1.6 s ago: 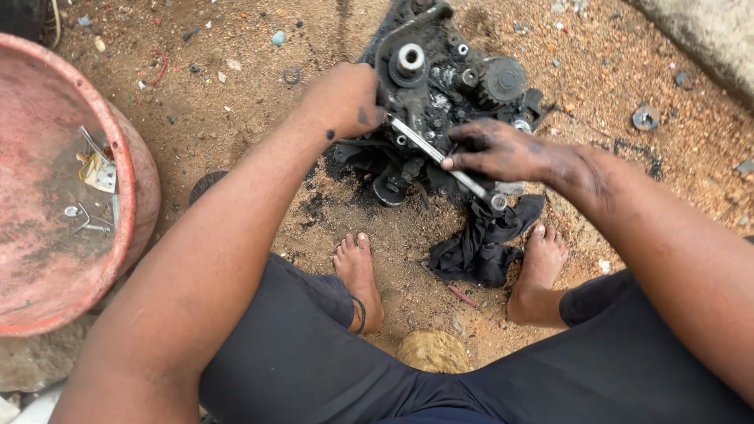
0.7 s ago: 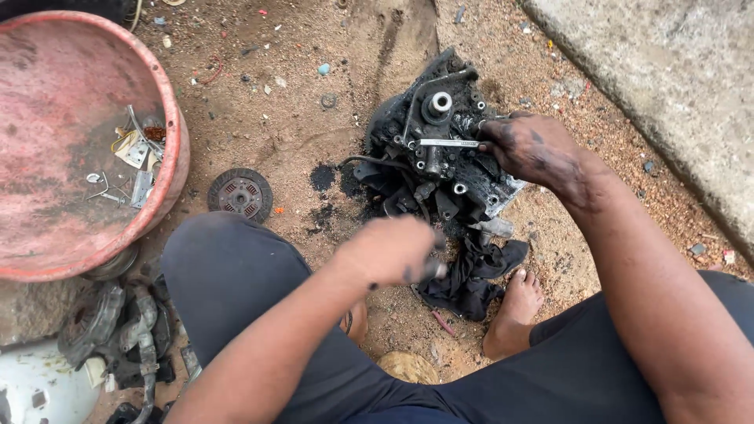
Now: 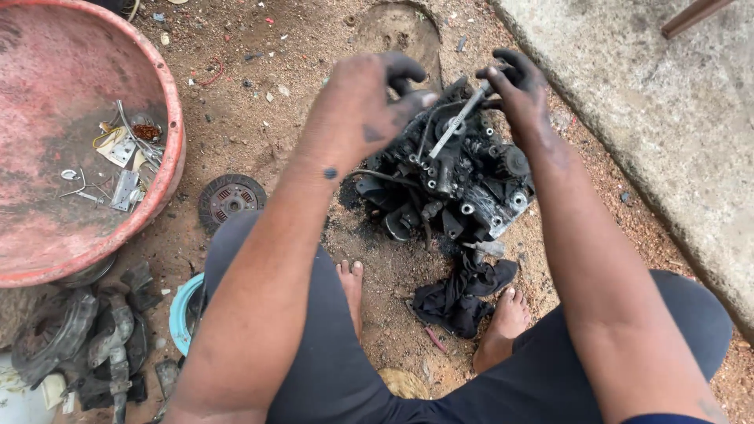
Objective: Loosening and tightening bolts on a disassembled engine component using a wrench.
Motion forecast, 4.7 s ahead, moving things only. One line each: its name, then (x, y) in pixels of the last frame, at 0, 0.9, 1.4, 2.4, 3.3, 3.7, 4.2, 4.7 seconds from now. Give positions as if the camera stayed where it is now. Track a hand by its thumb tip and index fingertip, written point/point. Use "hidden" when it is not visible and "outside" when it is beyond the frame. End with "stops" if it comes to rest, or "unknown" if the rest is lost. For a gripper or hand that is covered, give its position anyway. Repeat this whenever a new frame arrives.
silver ring wrench: (462, 115) (399, 188) (436, 193) (483, 154) (479, 177) (476, 182) (494, 161) (470, 117)
left hand: (429, 100)/(419, 80) (390, 13)/(382, 12) (412, 39)/(400, 38) (432, 45)/(419, 45) (432, 156)/(431, 153) (433, 155)/(432, 155) (433, 160)/(432, 153) (442, 179)/(437, 174)
right hand: (484, 71)/(496, 48) (347, 228)/(347, 215) (428, 240)/(424, 220) (546, 119)/(538, 113) (530, 175)/(528, 169) (505, 192)/(509, 176) (535, 169)/(547, 151) (481, 91)/(504, 56)

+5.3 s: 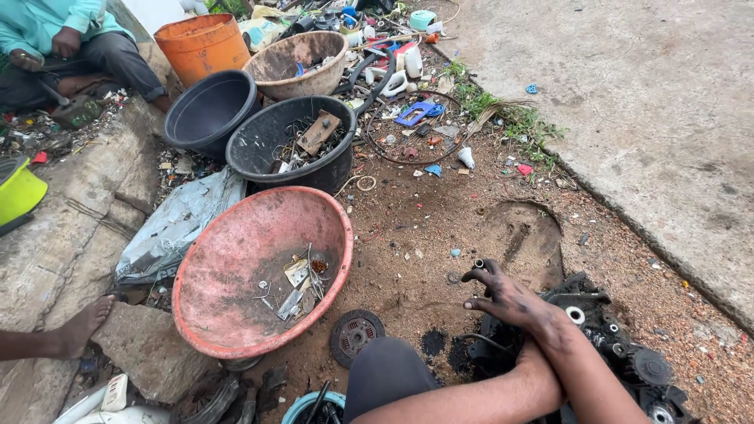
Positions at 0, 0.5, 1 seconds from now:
right hand: (470, 302)/(468, 275) (475, 305)/(475, 280) (639, 367)/(626, 355)

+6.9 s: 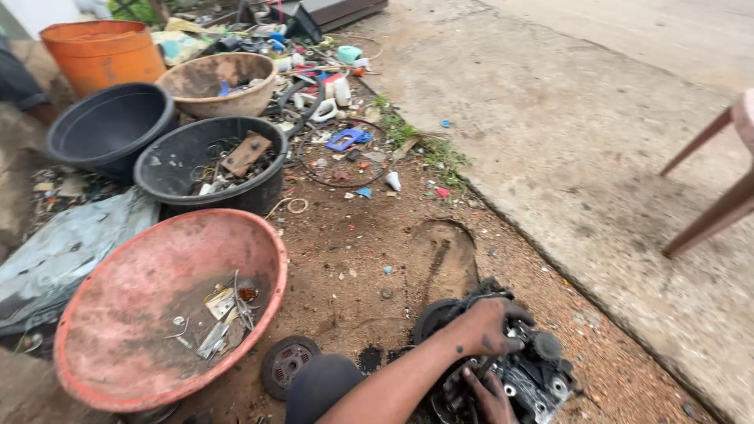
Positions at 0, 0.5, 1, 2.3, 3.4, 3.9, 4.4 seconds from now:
silver ring wrench: hidden (729, 422) outside hidden hidden outside outside
black cloth rag: hidden outside outside (546, 407) outside (513, 422) outside
left hand: (522, 350)/(531, 322) outside outside (541, 423)/(509, 364) outside/(515, 399) (526, 406)/(514, 413) (532, 423)/(526, 416)
right hand: (450, 405)/(449, 400) outside outside outside/(543, 410) outside outside/(560, 421) outside

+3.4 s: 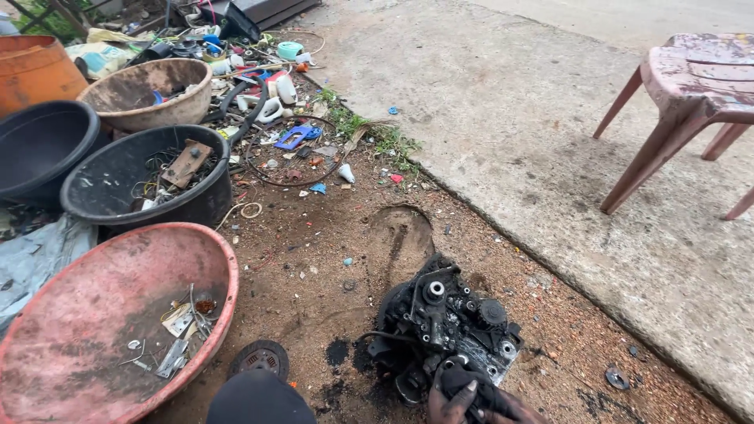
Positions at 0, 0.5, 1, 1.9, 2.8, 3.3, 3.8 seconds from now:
silver ring wrench: hidden (498, 387) (516, 391) (502, 397) (438, 352) (419, 365) (427, 351)
black cloth rag: (474, 392) (456, 384) (461, 389) (493, 422) (415, 385) stops
left hand: (470, 385)/(460, 361) (466, 365)/(459, 374) (476, 381)/(472, 374) (483, 423)/(491, 404) (408, 301)/(411, 298) (411, 310)/(412, 310) (410, 313)/(410, 308)
right hand: (482, 408)/(478, 383) (525, 388)/(505, 373) (583, 379)/(558, 380) (525, 403)/(517, 393) (446, 387)/(432, 353) (416, 396)/(410, 384) (438, 402)/(430, 384)

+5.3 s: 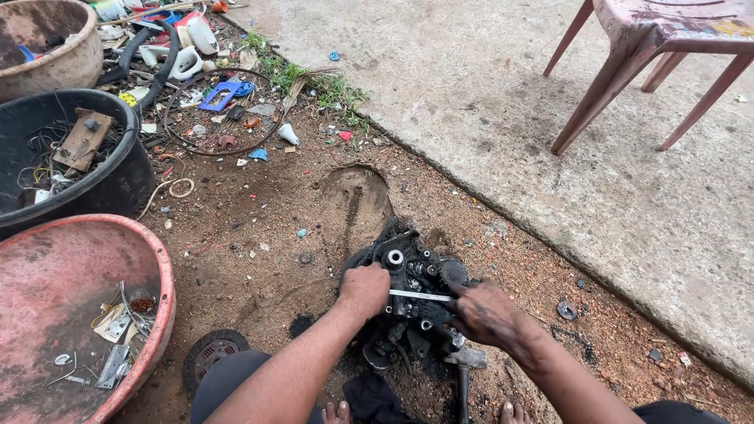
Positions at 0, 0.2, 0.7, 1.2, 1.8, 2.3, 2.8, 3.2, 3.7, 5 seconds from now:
silver ring wrench: (424, 296) (422, 296) (401, 329) (422, 293) (403, 332) (429, 294) (418, 324) (423, 338) stops
left hand: (376, 294)/(375, 285) (374, 297)/(373, 285) (377, 293)/(374, 287) (376, 297)/(372, 290) (374, 293)/(373, 286) (381, 297)/(373, 289) (408, 260)/(399, 229) (355, 394)/(356, 382) (339, 423)/(342, 414) (393, 269)/(391, 263)
right hand: (442, 324)/(464, 317) (442, 332)/(467, 323) (414, 393)/(423, 376) (442, 320)/(468, 316) (413, 385)/(416, 372) (454, 317)/(468, 311) (436, 362)/(438, 356) (435, 371)/(431, 362) (437, 366)/(422, 352) (429, 361)/(426, 354)

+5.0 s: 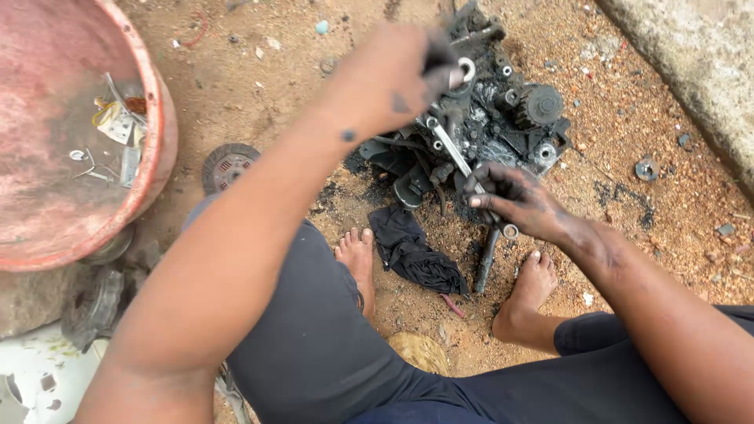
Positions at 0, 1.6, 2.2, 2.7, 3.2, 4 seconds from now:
silver ring wrench: (468, 173) hidden hidden (475, 183) (491, 182) (493, 178)

